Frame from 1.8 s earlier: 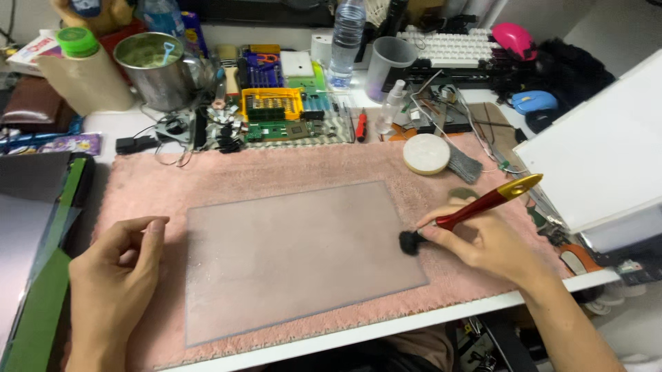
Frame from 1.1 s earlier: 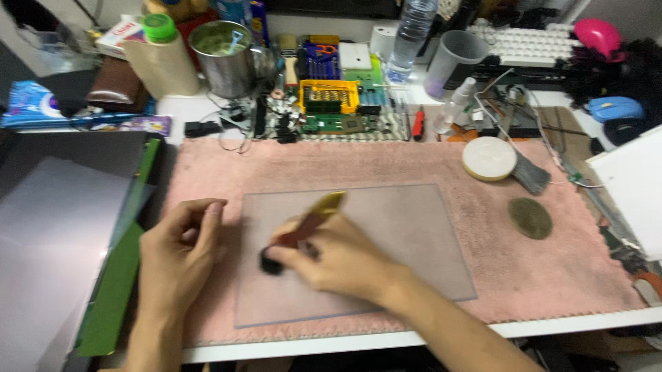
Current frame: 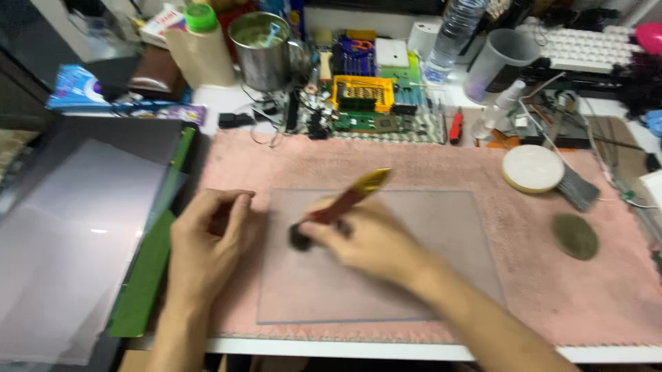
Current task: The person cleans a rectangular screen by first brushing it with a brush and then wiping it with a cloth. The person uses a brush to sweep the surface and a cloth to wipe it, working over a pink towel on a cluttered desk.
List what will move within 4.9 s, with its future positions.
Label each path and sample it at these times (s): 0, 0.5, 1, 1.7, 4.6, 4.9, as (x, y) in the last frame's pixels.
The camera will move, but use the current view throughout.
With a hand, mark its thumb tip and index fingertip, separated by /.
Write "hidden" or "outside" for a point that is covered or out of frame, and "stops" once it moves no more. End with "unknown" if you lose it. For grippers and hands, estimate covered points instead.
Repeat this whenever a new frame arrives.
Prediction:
red and gold handled brush: (339, 207) (542, 200) (294, 188) (447, 171) (498, 182) (447, 160)
left hand: (244, 202)/(249, 199) (242, 203)/(248, 195) (225, 195)/(235, 177) (232, 199)/(240, 183) (221, 234)/(238, 212) (282, 236)/(268, 205)
right hand: (306, 227)/(303, 231) (477, 221)/(469, 214) (267, 208)/(267, 211) (399, 193)/(393, 197) (505, 221)/(515, 210) (477, 182)/(470, 158)

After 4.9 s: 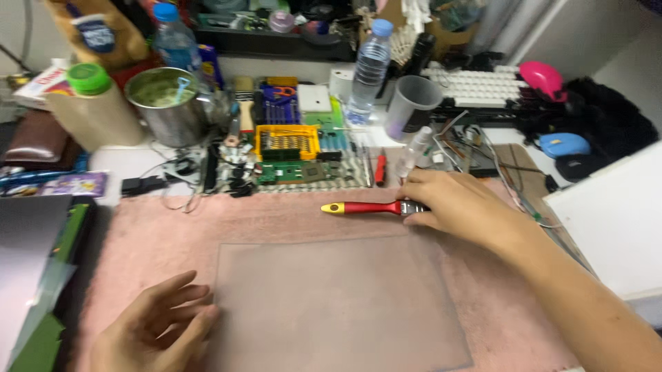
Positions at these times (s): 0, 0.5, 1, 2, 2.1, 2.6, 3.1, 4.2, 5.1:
red and gold handled brush: (378, 208) (326, 204) stops
round olive cleaning pad: hidden (385, 244) (317, 268) (280, 263) (242, 256) (209, 249) (224, 251) (375, 242) (394, 263)
left hand: (210, 314)/(192, 277) (197, 319)/(183, 280) (186, 329)/(186, 319) (201, 316)/(202, 298) (208, 320)/(207, 299) (212, 326)/(206, 301) (213, 325)/(204, 307) (205, 340)/(199, 308) outside/(221, 264)
right hand: (409, 225)/(400, 201) (368, 257)/(369, 236) (303, 259)/(296, 244) (285, 277)/(277, 267) (254, 266)/(243, 265) (225, 288)/(200, 280) (244, 292)/(210, 279) (399, 282)/(361, 259) (402, 262)/(385, 243)

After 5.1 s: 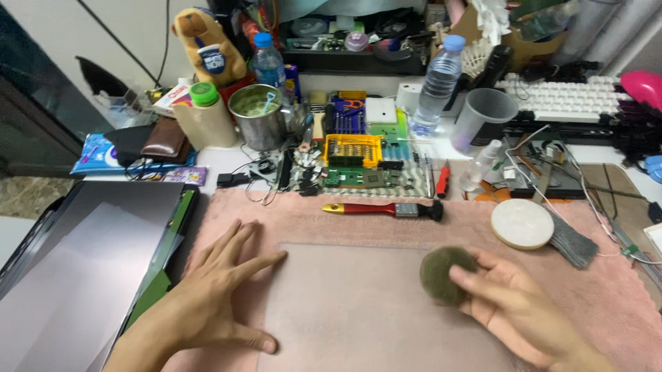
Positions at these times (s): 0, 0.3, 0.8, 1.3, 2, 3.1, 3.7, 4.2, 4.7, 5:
round olive cleaning pad: (448, 275) (395, 279) (365, 277) (339, 274) (495, 311) hidden hidden (376, 332) (517, 317) (403, 295)
left hand: (274, 356)/(286, 253) (272, 356)/(283, 252) (272, 350)/(283, 249) (268, 353)/(282, 251) (263, 348)/(283, 262) outside/(282, 266) (282, 313)/(280, 272) (283, 316)/(281, 272) (286, 313)/(281, 269) (274, 286)/(278, 262)
right hand: (458, 277)/(441, 256) (400, 291)/(383, 276) (287, 308)/(261, 294) (351, 312)/(323, 299) (528, 316)/(479, 307) (505, 353)/(458, 336) outside outside (527, 330)/(492, 308) (409, 326)/(399, 259)

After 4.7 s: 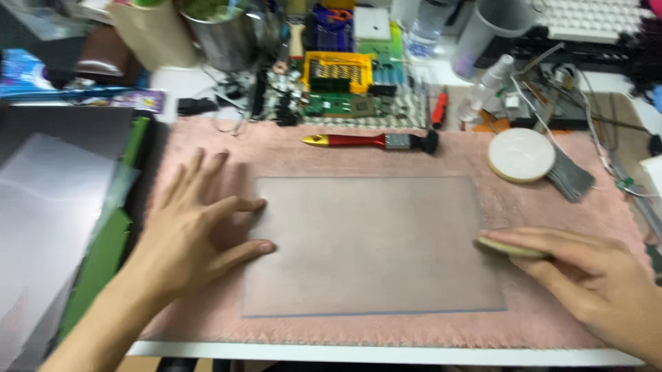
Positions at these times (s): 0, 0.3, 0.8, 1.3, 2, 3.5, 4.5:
round olive cleaning pad: (511, 248) (394, 230) (338, 211) (268, 162) (262, 201) (476, 195) (356, 199)
translucent rectangular screen sheet: (369, 243) (369, 243) (369, 243) (369, 243) (369, 243) (366, 238) (365, 230)
left hand: (269, 252)/(261, 207) (254, 224)/(256, 200) (236, 226)/(243, 216) (253, 249)/(243, 242) (262, 249)/(240, 185) (255, 263)/(258, 236) (264, 281)/(252, 184)
right hand: (520, 261)/(486, 240) (400, 261)/(390, 194) (343, 212)/(334, 209) (281, 176)/(258, 143) (273, 218)/(248, 191) (503, 218)/(467, 176) (408, 250)/(337, 216)

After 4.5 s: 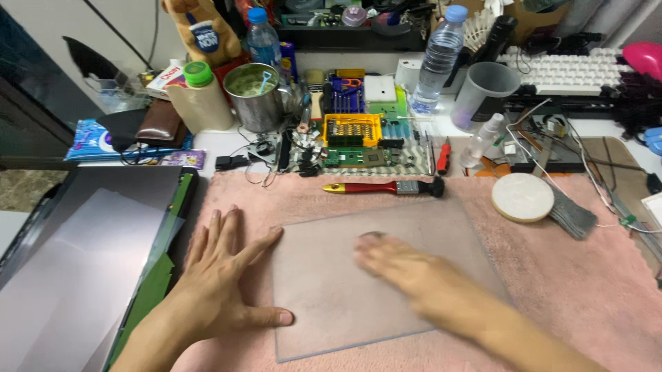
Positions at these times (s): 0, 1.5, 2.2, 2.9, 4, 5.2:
round olive cleaning pad: (372, 242) (459, 258) (313, 288) hidden (514, 260) (286, 246)
translucent rectangular screen sheet: (383, 271) (377, 273) (379, 271) (382, 271) (384, 290) (396, 284)
left hand: (289, 323)/(278, 230) (290, 331)/(281, 244) (288, 279)/(281, 250) (288, 278)/(285, 246) (289, 284)/(292, 245) (303, 313)/(274, 227)
right hand: (425, 291)/(357, 258) (491, 285)/(444, 249) (343, 357)/(295, 308) (354, 329)/(313, 304) (541, 257)/(512, 240) (291, 258)/(276, 232)

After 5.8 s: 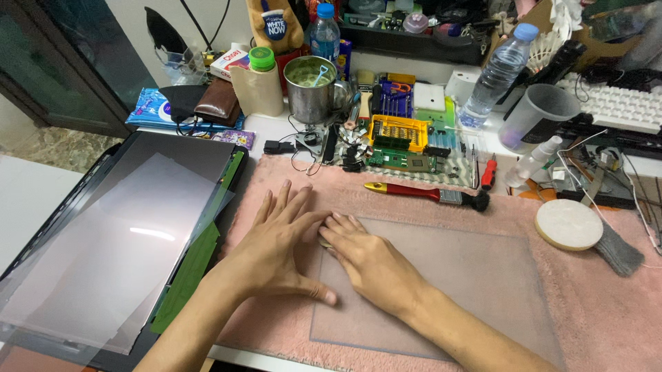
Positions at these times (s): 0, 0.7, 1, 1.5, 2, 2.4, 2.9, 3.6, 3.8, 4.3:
round olive cleaning pad: (329, 240) (349, 230) (359, 225) (376, 217) (352, 311) (418, 224) (415, 232) (412, 243) (411, 246) (449, 257)
translucent rectangular screen sheet: (432, 289) (424, 301) (425, 306) (426, 306) (430, 301) (421, 293) stops
left hand: (332, 303)/(331, 212) (331, 250)/(329, 218) (327, 244)/(328, 218) (339, 278)/(349, 231) (337, 273)/(344, 226) (339, 277)/(348, 226) (352, 267)/(356, 223) (379, 271)/(384, 231) (383, 274)/(387, 234) (385, 277)/(398, 232)
right hand: (335, 254)/(320, 228) (348, 275)/(318, 260) (335, 356)/(289, 323) (376, 235)/(367, 209) outside/(326, 334) (426, 219)/(406, 207) (370, 268)/(357, 241) (411, 241)/(396, 215) (403, 282)/(383, 252) (460, 285)/(440, 256)

